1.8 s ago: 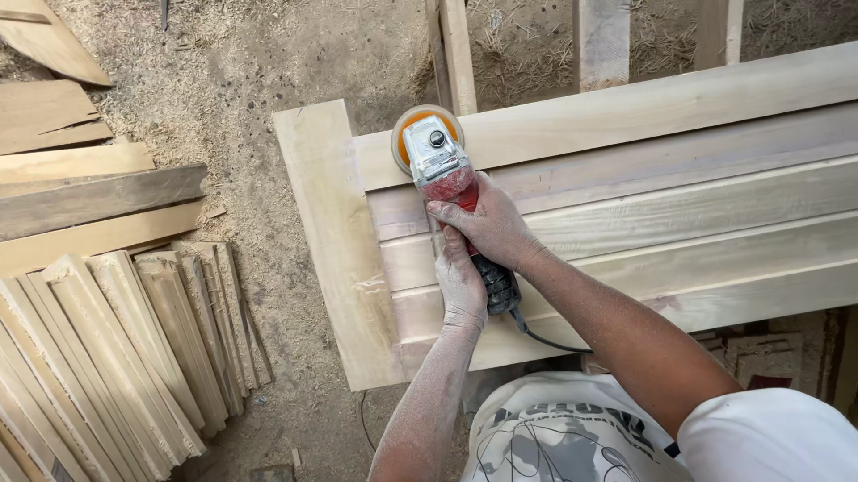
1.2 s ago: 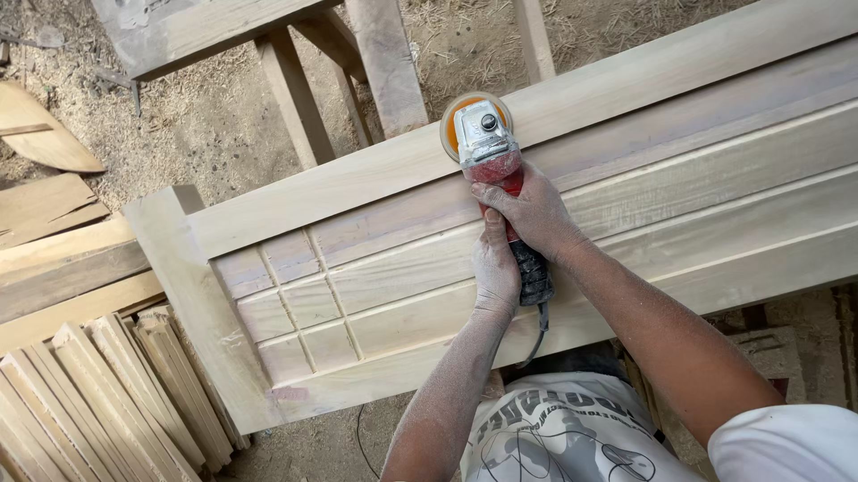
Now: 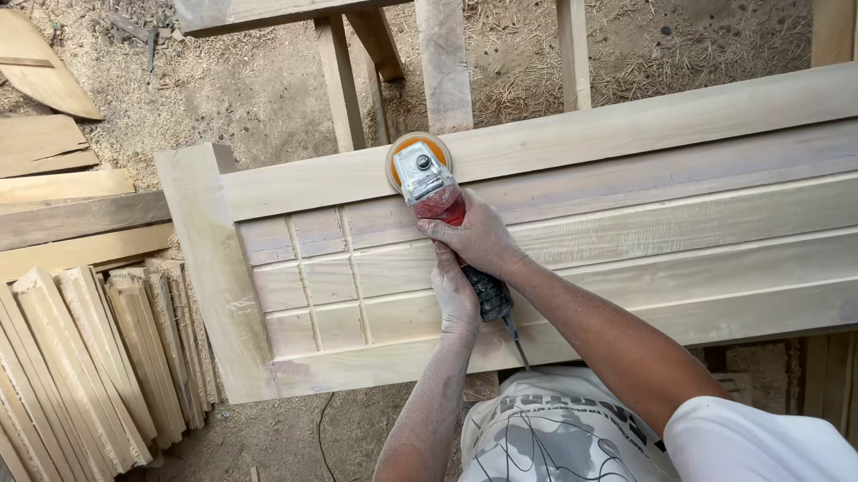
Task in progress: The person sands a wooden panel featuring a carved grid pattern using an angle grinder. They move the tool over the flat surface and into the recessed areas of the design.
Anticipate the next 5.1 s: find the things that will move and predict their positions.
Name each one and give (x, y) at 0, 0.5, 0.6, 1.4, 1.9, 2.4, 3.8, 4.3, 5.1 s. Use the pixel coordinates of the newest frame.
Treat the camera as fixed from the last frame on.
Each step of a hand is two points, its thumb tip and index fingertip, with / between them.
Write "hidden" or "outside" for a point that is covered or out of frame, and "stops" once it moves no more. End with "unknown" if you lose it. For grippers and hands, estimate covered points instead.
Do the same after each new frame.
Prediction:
red angle grinder with orange sanding disc: (442, 210) (582, 181) (625, 175) outside (753, 153) (786, 164) (581, 182) (492, 320) (325, 427)
left hand: (436, 243)/(470, 244) (566, 215)/(572, 216) (608, 207)/(610, 214) outside (741, 181)/(718, 207) (774, 190)/(748, 220) (578, 214)/(587, 233) (497, 359)/(502, 328) (315, 454)/(351, 440)
right hand: (423, 227)/(442, 204) (576, 193)/(586, 176) (625, 183)/(631, 169) outside (765, 154)/(747, 153) (798, 163)/(781, 159) (567, 194)/(563, 179) (478, 342)/(472, 318) (297, 445)/(311, 424)

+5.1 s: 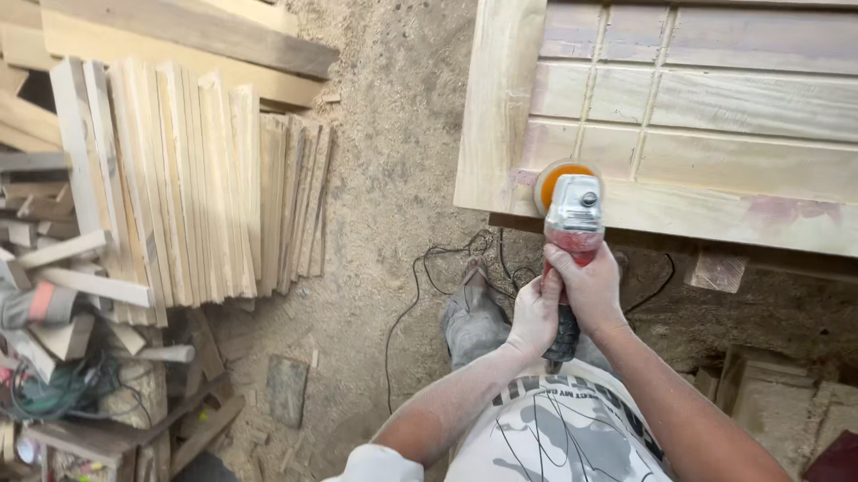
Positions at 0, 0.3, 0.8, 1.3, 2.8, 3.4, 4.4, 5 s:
red angle grinder with orange sanding disc: (572, 245) (495, 231) (525, 243) (503, 230) (484, 229) (532, 242) (465, 226) (481, 243)
left hand: (557, 268)/(566, 281) (473, 255)/(499, 267) (503, 260)/(517, 282) (480, 252)/(499, 268) (465, 249)/(486, 271) (509, 261)/(515, 285) (441, 252)/(466, 269) (459, 263)/(480, 285)
right hand: (552, 247)/(562, 236) (475, 235)/(499, 226) (506, 239)/(524, 233) (483, 230)/(506, 225) (465, 230)/(493, 225) (509, 237)/(527, 232) (445, 228)/(475, 220) (459, 241)/(490, 233)

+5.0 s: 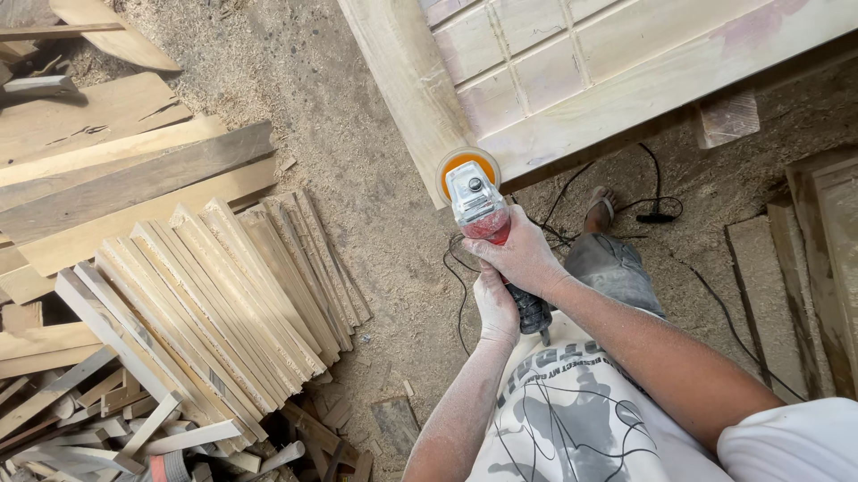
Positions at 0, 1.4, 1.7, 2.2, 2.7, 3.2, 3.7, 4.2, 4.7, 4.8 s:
red angle grinder with orange sanding disc: (489, 229) (633, 156) (731, 110) (650, 143) (660, 149) (721, 127) (562, 190) (587, 174) (794, 82) (850, 59)
left hand: (480, 259)/(513, 264) (619, 192)/(636, 207) (718, 145)/(717, 174) (634, 176)/(653, 193) (646, 185)/(660, 202) (709, 163)/(702, 188) (552, 224)/(572, 237) (569, 210)/(591, 221) (774, 119)/(770, 152) (824, 101)/(807, 141)
right hand: (466, 244)/(492, 216) (621, 166)/(636, 147) (722, 115)/(732, 100) (643, 150)/(657, 134) (654, 158)/(666, 139) (713, 133)/(715, 118) (549, 204)/(561, 186) (576, 187)/(593, 168) (808, 80)/(804, 72) outside/(849, 52)

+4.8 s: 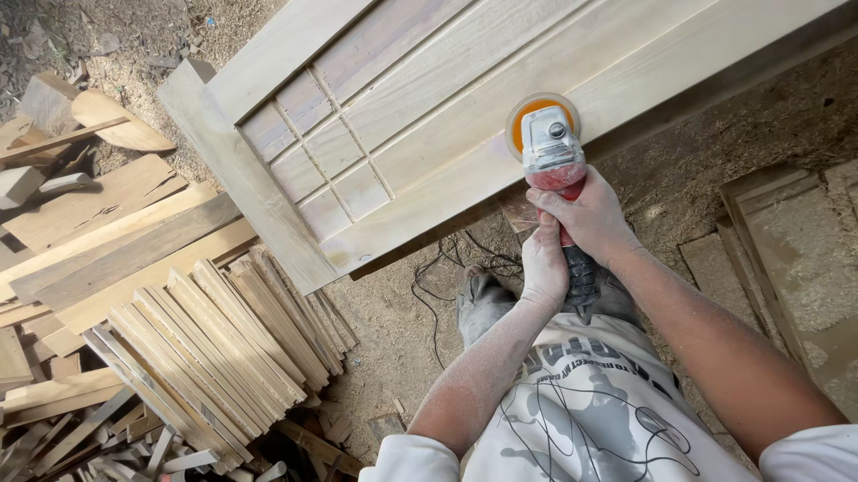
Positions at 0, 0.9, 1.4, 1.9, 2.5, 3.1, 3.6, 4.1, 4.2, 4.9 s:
red angle grinder with orange sanding disc: (558, 183) (437, 234) (516, 199) (681, 121) (501, 210) (640, 147) (724, 113) (535, 217) (510, 228) (574, 197)
left hand: (544, 218)/(569, 236) (432, 262)/(471, 260) (507, 233)/(542, 237) (665, 163)/(678, 189) (497, 245)/(536, 246) (627, 184)/(652, 196) (710, 152)/(716, 179) (528, 250)/(562, 253) (502, 261)/(538, 265) (563, 233)/(595, 231)
right hand: (532, 198)/(551, 180) (415, 252)/(440, 223) (491, 217)/(513, 195) (657, 136)/(666, 121) (485, 231)/(507, 206) (623, 162)/(632, 143) (709, 124)/(706, 113) (516, 235)/(528, 215) (489, 249)/(503, 227) (559, 217)/(577, 190)

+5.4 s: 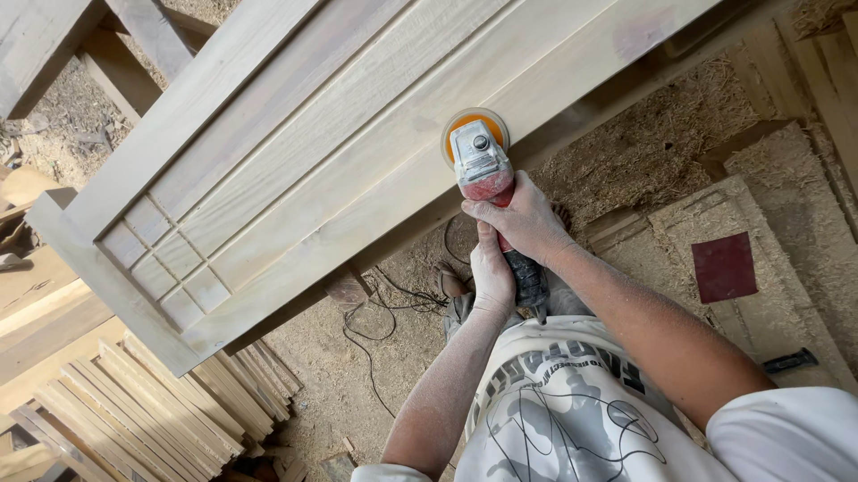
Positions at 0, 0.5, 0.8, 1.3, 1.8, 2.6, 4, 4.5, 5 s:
red angle grinder with orange sanding disc: (492, 191) (557, 131) (463, 197) (442, 225) (531, 150) (373, 270) (627, 116) (671, 79) (531, 155)
left hand: (477, 224)/(513, 236) (537, 167)/(564, 189) (451, 230)/(489, 234) (438, 260)/(476, 252) (521, 187)/(553, 203) (375, 303)/(416, 288) (598, 163)/(623, 179) (640, 125)/(658, 150) (523, 199)/(545, 191)
right hand: (468, 209)/(494, 188) (532, 146)/(550, 129) (439, 216)/(466, 194) (422, 246)/(454, 220) (503, 171)/(527, 151) (345, 294)/(375, 266) (628, 110)/(641, 96) (656, 78)/(666, 62) (531, 162)/(554, 139)

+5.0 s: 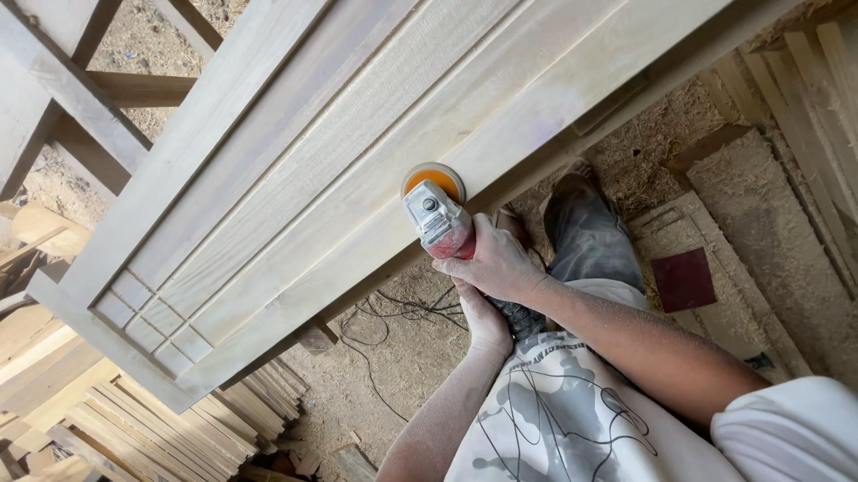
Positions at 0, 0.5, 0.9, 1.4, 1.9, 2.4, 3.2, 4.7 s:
red angle grinder with orange sanding disc: (454, 242) (573, 175) (594, 160) (464, 248) (644, 121) (654, 90) (800, 6) (792, 21)
left hand: (449, 280)/(479, 260) (567, 217)/(600, 220) (582, 204)/(613, 210) (464, 284)/(491, 260) (630, 169)/(668, 178) (636, 136)/(666, 146) (775, 59)/(798, 87) (777, 72)/(782, 106)
right hand: (441, 265)/(470, 234) (557, 195)/(581, 167) (571, 181)/(591, 153) (453, 272)/(479, 237) (643, 134)/(661, 107) (653, 99)/(668, 74) (808, 7)/outside (779, 35)/(782, 23)

